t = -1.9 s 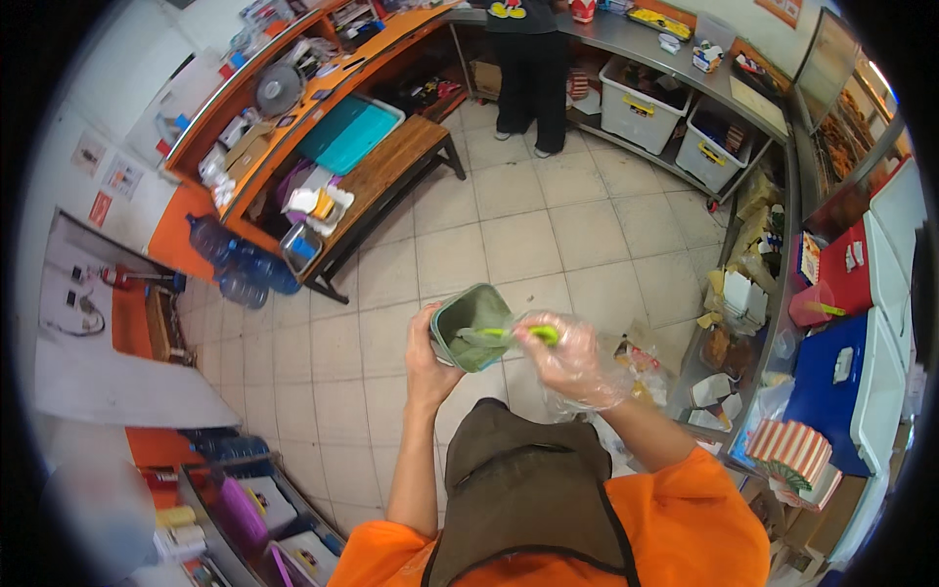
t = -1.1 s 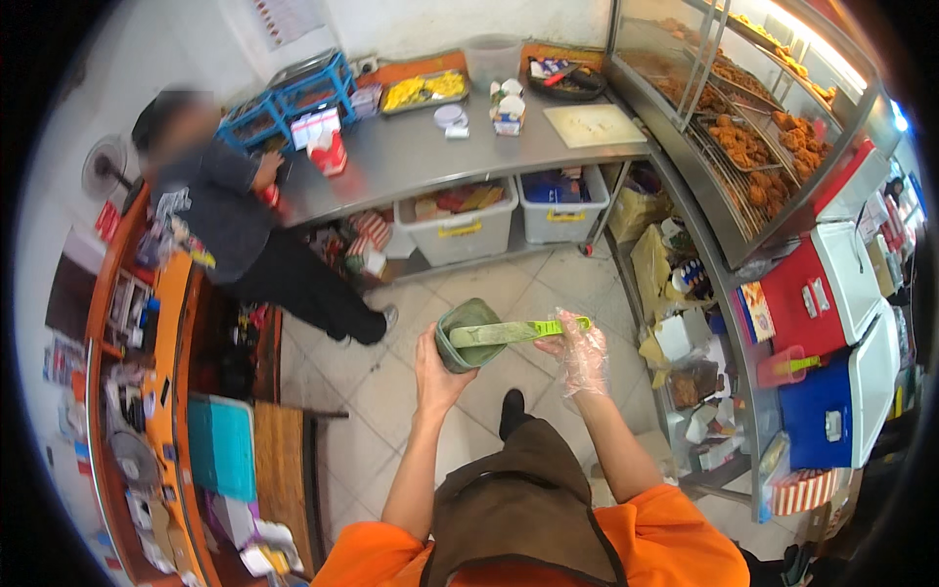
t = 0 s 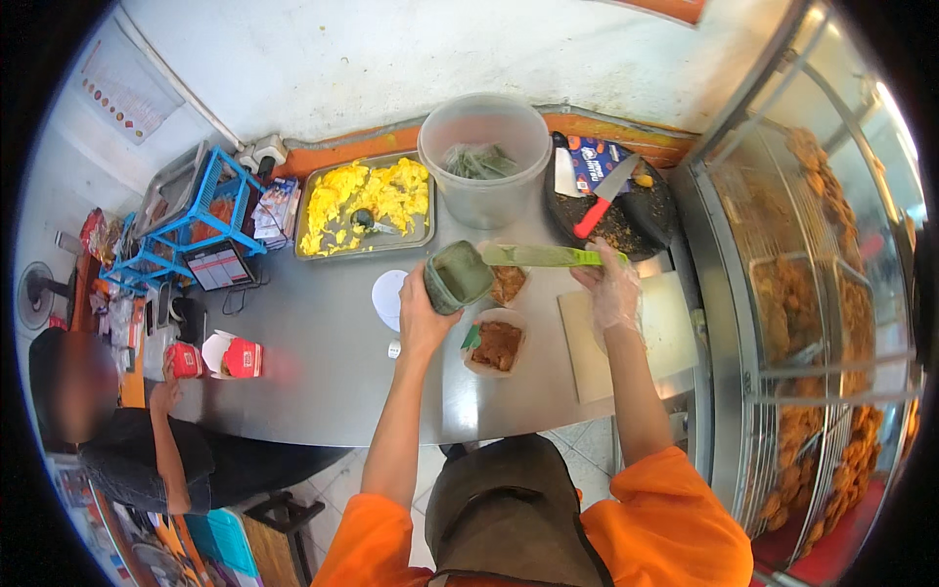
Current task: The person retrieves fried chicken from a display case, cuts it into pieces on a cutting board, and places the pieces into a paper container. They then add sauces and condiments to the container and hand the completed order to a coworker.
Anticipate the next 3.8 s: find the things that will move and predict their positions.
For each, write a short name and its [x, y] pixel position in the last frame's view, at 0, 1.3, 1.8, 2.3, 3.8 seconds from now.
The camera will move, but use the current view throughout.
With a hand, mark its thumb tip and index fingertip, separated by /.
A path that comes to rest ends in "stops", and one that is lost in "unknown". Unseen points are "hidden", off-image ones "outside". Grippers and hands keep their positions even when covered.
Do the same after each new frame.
green square seasoning container: [458, 276] [386, 388] [435, 319] [450, 301] [426, 314]
green-handled spatula: [555, 257] [544, 269] [542, 264] [498, 287] [492, 299]
left hand: [460, 311]/[423, 262] [421, 402]/[362, 386] [442, 350]/[403, 312] [455, 333]/[418, 288] [437, 349]/[398, 303]
right hand: [603, 243]/[596, 245] [556, 255]/[560, 258] [588, 245]/[582, 250] [522, 268]/[518, 274] [546, 284]/[541, 280]

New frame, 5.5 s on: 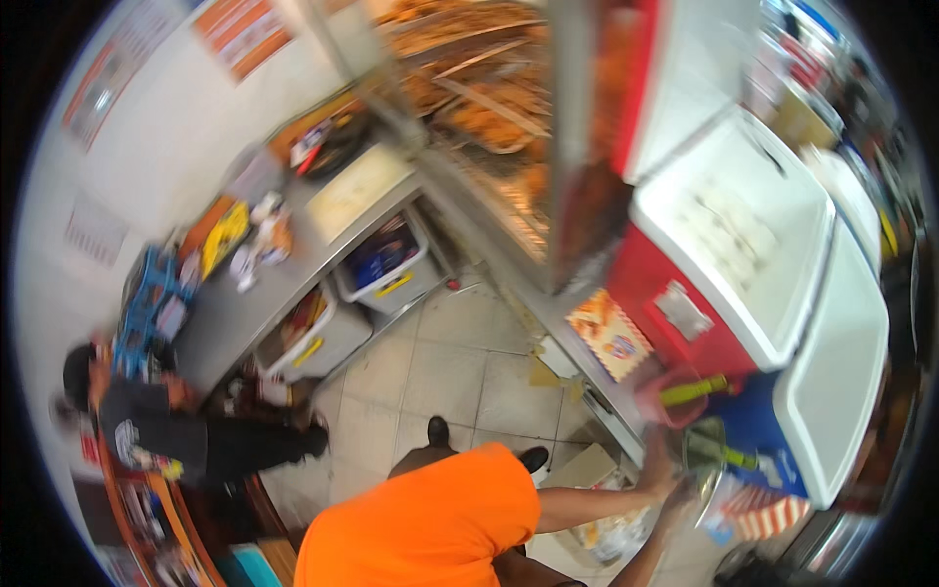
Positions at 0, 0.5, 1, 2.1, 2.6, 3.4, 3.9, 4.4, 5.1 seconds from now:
white printed order receipt: [246, 282] [246, 282] [266, 281] [151, 247] [148, 248] [235, 305] stops
left hand: [677, 474]/[657, 432] [394, 383]/[380, 374] [267, 277]/[260, 287] [174, 258]/[169, 251] [173, 267]/[164, 248] [255, 322]/[259, 306] [246, 320]/[240, 320] [233, 341]/[229, 346] [230, 337]/[228, 343]
right hand: [679, 484]/[684, 481] [655, 432]/[670, 428] [445, 335]/[456, 345] [139, 225]/[152, 221] [154, 209]/[166, 209] [254, 259]/[256, 236] [236, 272]/[232, 260] [192, 359]/[192, 363] [178, 355]/[176, 366]

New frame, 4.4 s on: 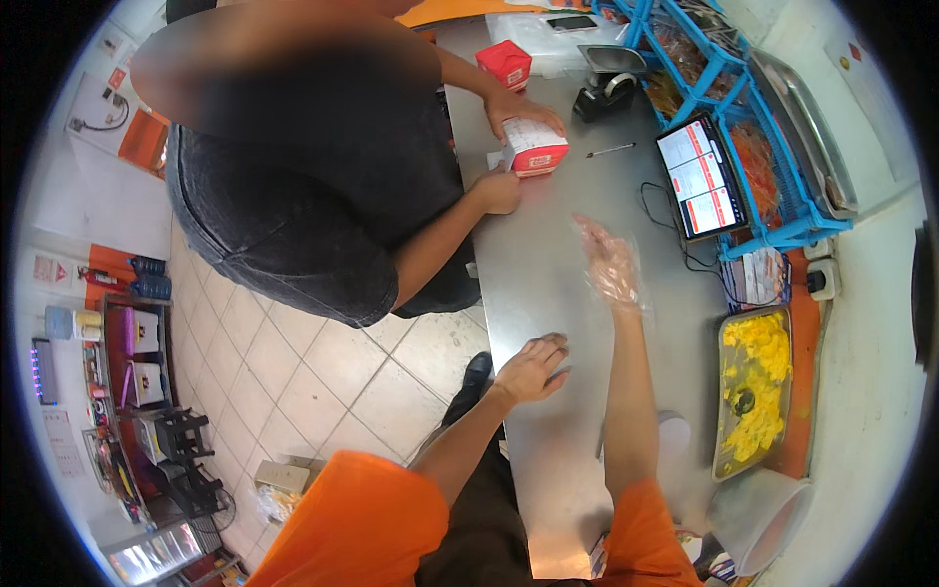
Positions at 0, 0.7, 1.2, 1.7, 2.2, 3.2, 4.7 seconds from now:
right hand: [582, 233]/[580, 217] [600, 206]/[579, 185] [616, 246]/[595, 212] [610, 247]/[589, 214] [593, 248]/[582, 215] [572, 249]/[575, 217] [836, 166]/[840, 162]

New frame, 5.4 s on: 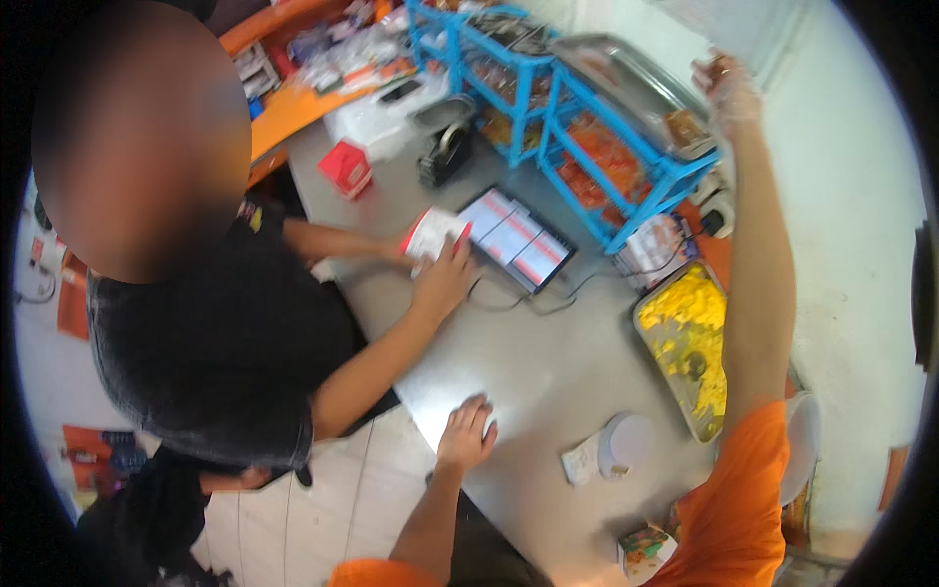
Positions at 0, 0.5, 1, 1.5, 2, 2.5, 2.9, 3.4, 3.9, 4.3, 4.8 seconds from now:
paper box of chicken with green seasoning: [696, 518] [696, 518] [696, 518] [696, 518] [696, 518] [696, 518] [696, 518] [696, 518] [696, 518] [696, 518] [667, 519]
paper box of chicken with red-brown seasoning: [646, 552] [646, 552] [646, 552] [646, 552] [646, 552] [646, 552] [646, 552] [646, 552] [646, 552] [646, 552] [615, 545]
clear packet of brown sauce: [717, 69] [511, 385] [476, 380] hidden hidden hidden hidden hidden [428, 291] [454, 339] [454, 339]
dark condiment sachet: hidden hidden hidden hidden hidden hidden hidden [468, 216] [400, 258] stops
left hand: [494, 425]/[489, 408] [497, 422]/[492, 405] [497, 420]/[494, 405] [512, 406]/[506, 386] [395, 320]/[407, 315] [506, 412]/[501, 391] [510, 425]/[503, 400] [521, 431]/[511, 397] [500, 397]/[494, 373] [549, 511]/[571, 482] [584, 551]/[587, 511]
right hand: [714, 55]/[700, 45] [498, 357]/[483, 344] [478, 336]/[466, 304] [680, 202]/[668, 180] [486, 34]/[485, 35] [498, 43]/[496, 42] [496, 37]/[495, 39] [490, 206]/[486, 212] [448, 262]/[451, 266] [683, 571]/[680, 561] [683, 526]/[681, 525]

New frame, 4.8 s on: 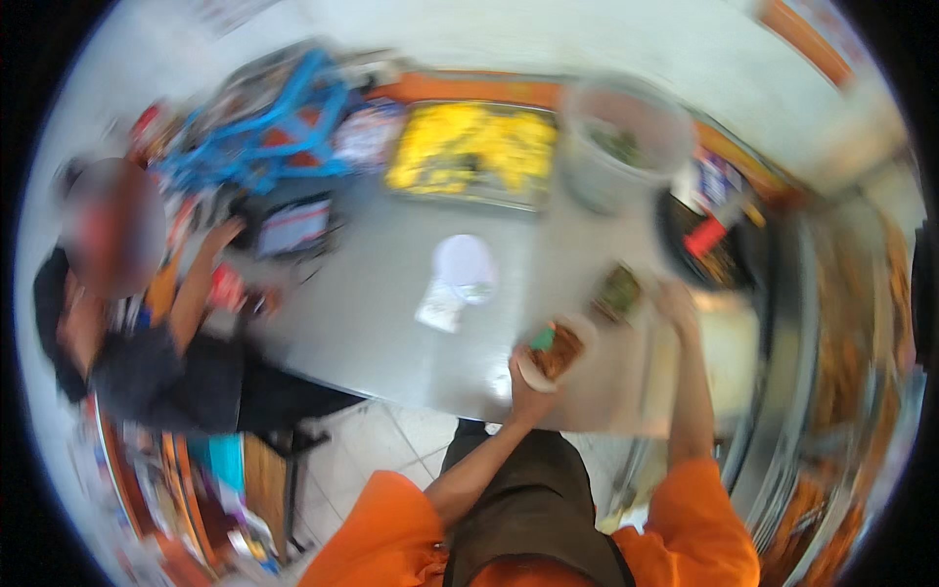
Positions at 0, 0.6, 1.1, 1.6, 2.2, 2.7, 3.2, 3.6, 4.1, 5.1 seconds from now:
paper box of chicken with green seasoning: [622, 292] [383, 349] [313, 296] stops
paper box of chicken with red-brown seasoning: [555, 352] [312, 340] [279, 294] stops
white printed order receipt: [440, 307] [440, 307] [440, 307] [440, 307] [440, 307] [440, 307] [440, 307] [440, 307] [455, 308] [460, 282]
dark condiment sachet: [252, 304] [252, 304] [252, 304] [252, 304] [252, 304] [274, 310] [275, 330] stops
left hand: [563, 380]/[521, 345] [351, 352]/[307, 351] [335, 336]/[293, 340] [428, 394]/[396, 359] [286, 329]/[280, 326] [301, 314]/[295, 307] [329, 338]/[309, 329] [407, 355]/[411, 349] [453, 316]/[447, 315] [471, 277]/[464, 250]
right hand: [646, 285]/[651, 286] [421, 348]/[422, 339] [373, 278]/[391, 279] [426, 291]/[441, 276] [538, 319]/[530, 312] [344, 292]/[353, 288] [360, 277]/[381, 260] [480, 314]/[492, 301] [465, 276]/[484, 251] [583, 361]/[585, 359]

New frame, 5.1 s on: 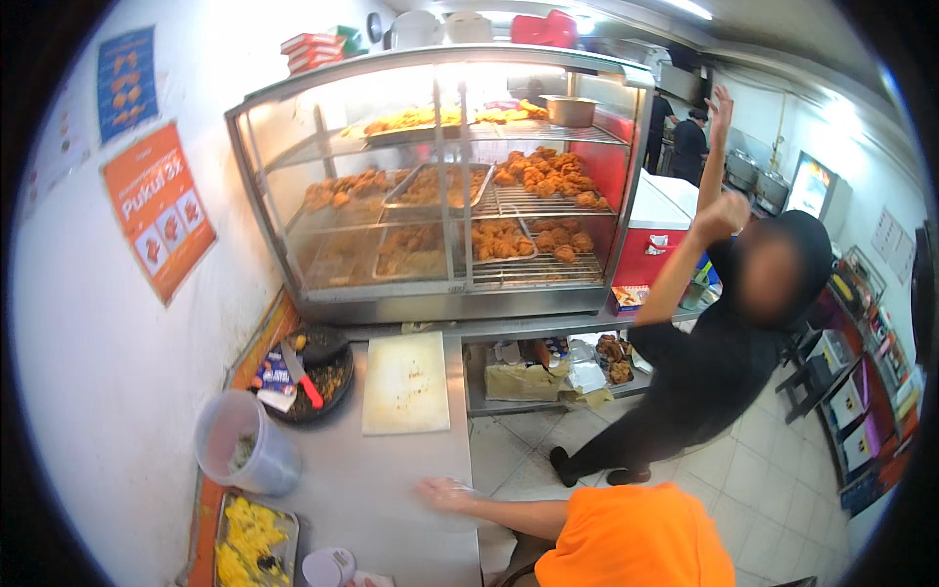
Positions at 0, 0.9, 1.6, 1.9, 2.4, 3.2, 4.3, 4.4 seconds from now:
white printed order receipt: [656, 62] [624, 94] [431, 335] [394, 372] [350, 482] [393, 536] [383, 534] [383, 534]
left hand: [369, 579]/[346, 584] [398, 385]/[380, 375] [385, 315]/[383, 322] [335, 354]/[333, 351] [304, 490]/[300, 491] [409, 546]/[379, 549] [373, 580]/outside [392, 581]/outside
right hand: [416, 487]/[420, 484] [641, 89]/[631, 84] [469, 353]/[457, 340] [452, 388]/[450, 377] [401, 478]/[402, 474] [341, 581]/[317, 582] [364, 553]/[342, 580] [365, 552]/[341, 579]

